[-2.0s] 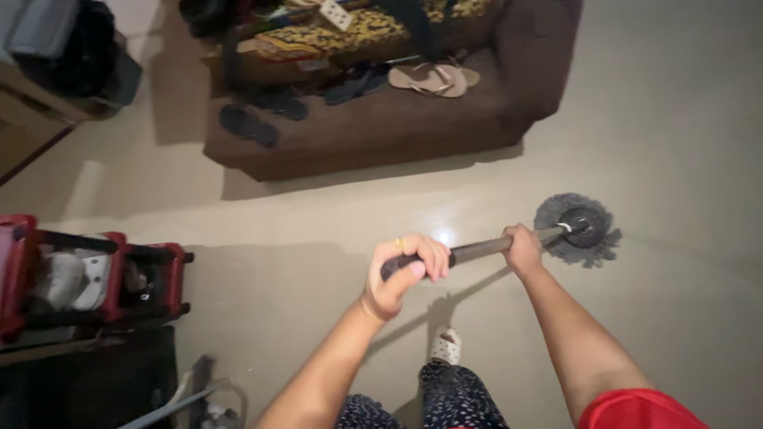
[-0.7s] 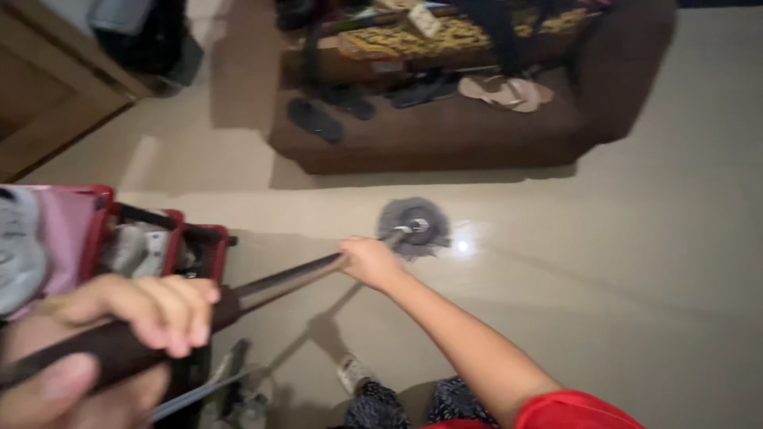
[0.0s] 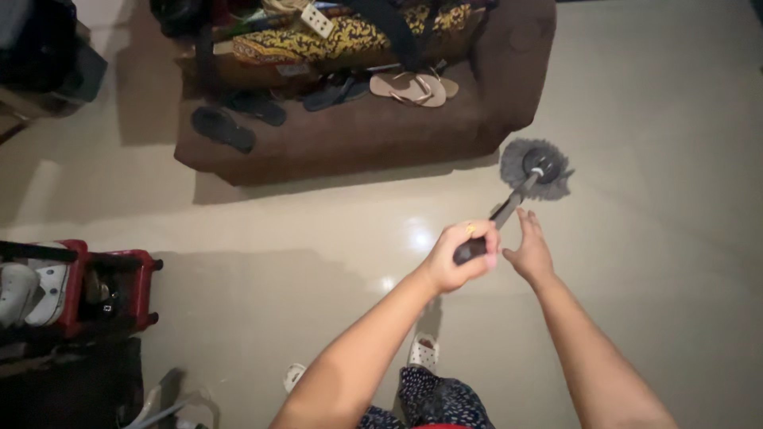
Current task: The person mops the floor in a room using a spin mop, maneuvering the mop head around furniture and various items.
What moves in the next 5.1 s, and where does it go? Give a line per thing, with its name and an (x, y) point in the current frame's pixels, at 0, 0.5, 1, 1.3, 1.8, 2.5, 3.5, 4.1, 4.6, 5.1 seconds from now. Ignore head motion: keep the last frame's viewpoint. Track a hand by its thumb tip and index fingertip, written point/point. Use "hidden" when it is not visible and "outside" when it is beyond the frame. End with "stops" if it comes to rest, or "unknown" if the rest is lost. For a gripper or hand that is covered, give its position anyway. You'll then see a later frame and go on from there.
spin mop with grey round head: (510, 205) (288, 264) (33, 406) (202, 407) (450, 369) outside (462, 259) (260, 302) (60, 393) (233, 333)
left hand: (491, 263)/(486, 254) outside/(54, 318) outside outside outside outside (416, 326)/(424, 310) outside/(124, 422) outside outside
right hand: (503, 255)/(521, 208) (332, 259)/(327, 237) (112, 382)/(120, 361) (250, 375)/(254, 354) (459, 340)/(468, 313) outside (474, 255)/(475, 225) (316, 274)/(310, 264) (125, 348)/(127, 339) (292, 300)/(282, 288)

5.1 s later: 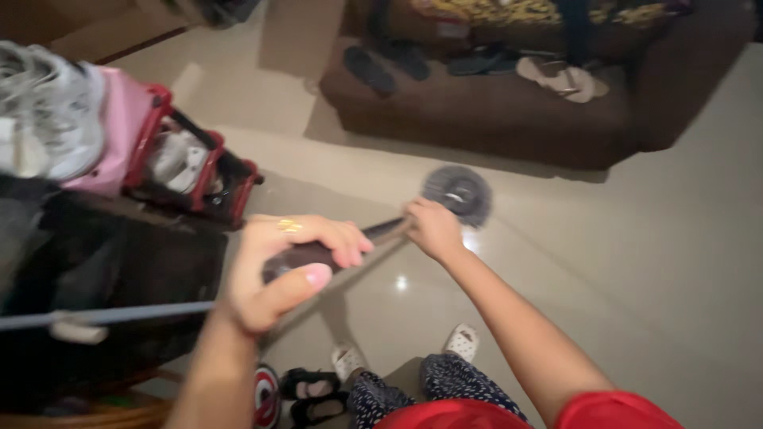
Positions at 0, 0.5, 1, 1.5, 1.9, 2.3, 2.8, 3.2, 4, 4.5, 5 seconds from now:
spin mop with grey round head: (396, 225) (578, 224) (370, 180) (281, 197) (407, 220) (525, 231) (232, 260) (184, 273) (539, 348) (398, 313) (139, 303)
left hand: (322, 279)/(343, 264) (565, 260)/(569, 250) (302, 169)/(316, 185) (257, 225)/(257, 223) (360, 231)/(368, 234) (480, 222)/(489, 230) outside (14, 331)/(54, 329) (485, 377)/(494, 376) (235, 312)/(274, 322) outside
right hand: (410, 231)/(406, 216) (566, 230)/(569, 219) (383, 191)/(380, 183) (295, 202)/(291, 199) (412, 226)/(415, 215) (517, 234)/(525, 225) (275, 261)/(285, 256) (215, 264)/(214, 255) (522, 331)/(532, 325) (404, 301)/(414, 284) (188, 290)/(201, 281)

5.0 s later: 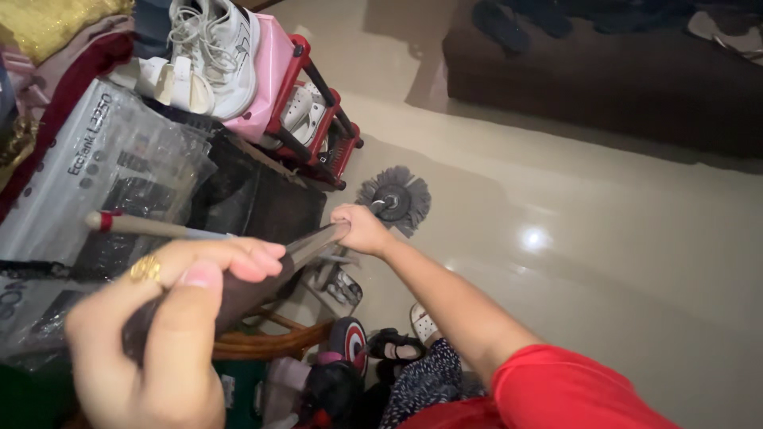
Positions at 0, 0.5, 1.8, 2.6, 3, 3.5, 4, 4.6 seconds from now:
spin mop with grey round head: (331, 234) (435, 259) (373, 254) (515, 189) (746, 209) (711, 161) (479, 117) (390, 71)
left hand: (203, 265)/(246, 270) (295, 290)/(333, 293) (218, 284)/(241, 277) (412, 134)/(429, 178) (748, 173)/(757, 184) (689, 119)/(711, 132) (418, 120)/(451, 135) (415, 28)/(418, 20)
right hand: (332, 235)/(342, 228) (414, 247)/(418, 241) (354, 259)/(366, 254) (479, 210)/(481, 199) (688, 238)/(696, 223) (659, 196)/(658, 183) (451, 150)/(462, 143) (366, 115)/(381, 112)

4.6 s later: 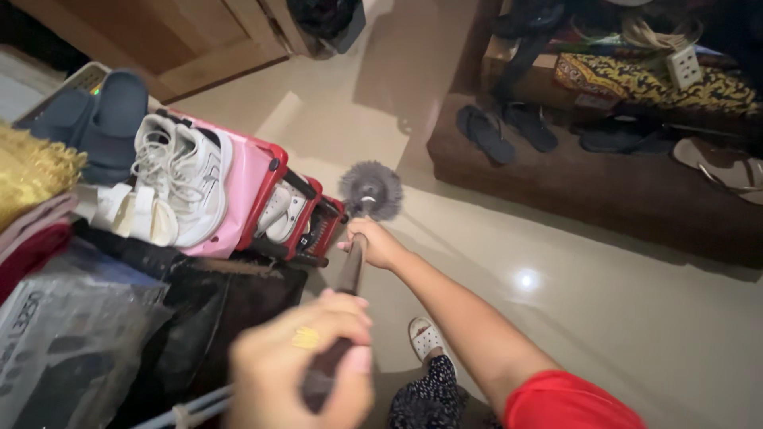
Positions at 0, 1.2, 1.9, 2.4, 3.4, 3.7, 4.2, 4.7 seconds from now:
spin mop with grey round head: (355, 253) (606, 387) (289, 383) (308, 396) (303, 339) (332, 334) (614, 383) outside
left hand: (354, 348)/(358, 338) (546, 398)/(568, 415) outside outside outside outside outside outside
right hand: (340, 248)/(356, 244) (582, 365)/(586, 356) (315, 338)/(320, 330) (341, 352)/(334, 334) (325, 313)/(339, 297) (357, 310)/(365, 294) (577, 350)/(585, 344) outside

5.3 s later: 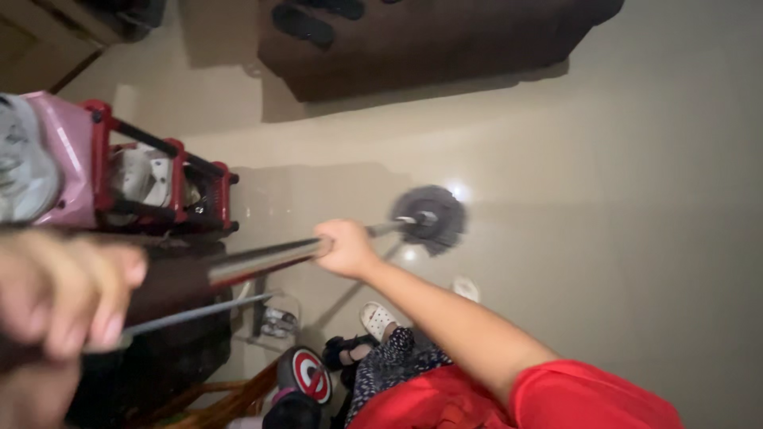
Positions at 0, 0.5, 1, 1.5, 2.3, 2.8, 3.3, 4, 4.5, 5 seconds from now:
spin mop with grey round head: (312, 248) (394, 350) (591, 364) outside outside (730, 346) (572, 269) (327, 236) (502, 98) (507, 78)
left hand: (115, 302)/(126, 316) outside outside outside outside outside (593, 363)/(598, 366) (397, 320)/(387, 323) (522, 58)/(513, 73) (476, 46)/(481, 52)
right hand: (316, 249)/(321, 241) (371, 307)/(369, 292) (543, 317)/(545, 305) (429, 363)/(428, 344) (416, 389)/(409, 378) (632, 305)/(641, 305) (531, 254)/(531, 249) (310, 244)/(318, 236) (481, 141)/(485, 129) (500, 113)/(493, 102)

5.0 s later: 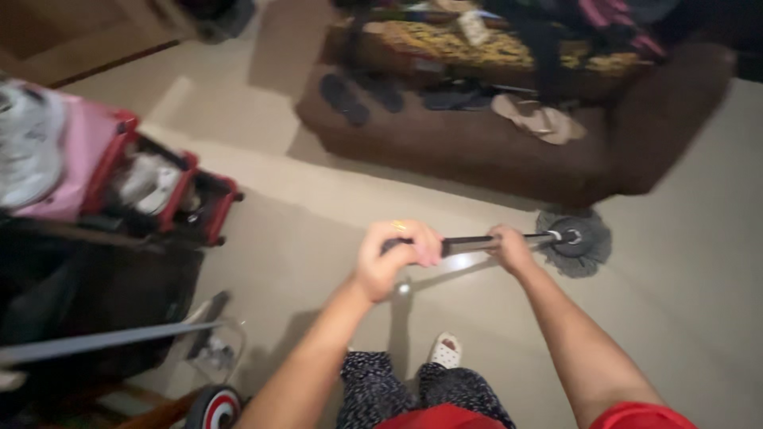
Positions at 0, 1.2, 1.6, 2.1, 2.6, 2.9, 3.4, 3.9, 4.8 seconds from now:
spin mop with grey round head: (484, 242) (78, 368) (169, 316) (236, 166) (177, 6) outside outside outside outside
left hand: (420, 253)/(422, 260) outside outside (183, 206)/(178, 209) (195, 61)/(189, 60) outside outside outside outside
right hand: (487, 248)/(484, 235) (168, 362)/(173, 348) (234, 301)/(222, 290) (283, 179)/(266, 160) (281, 90)/(273, 62) (291, 34)/(286, 0) (254, 23)/outside (112, 70)/(132, 79) outside

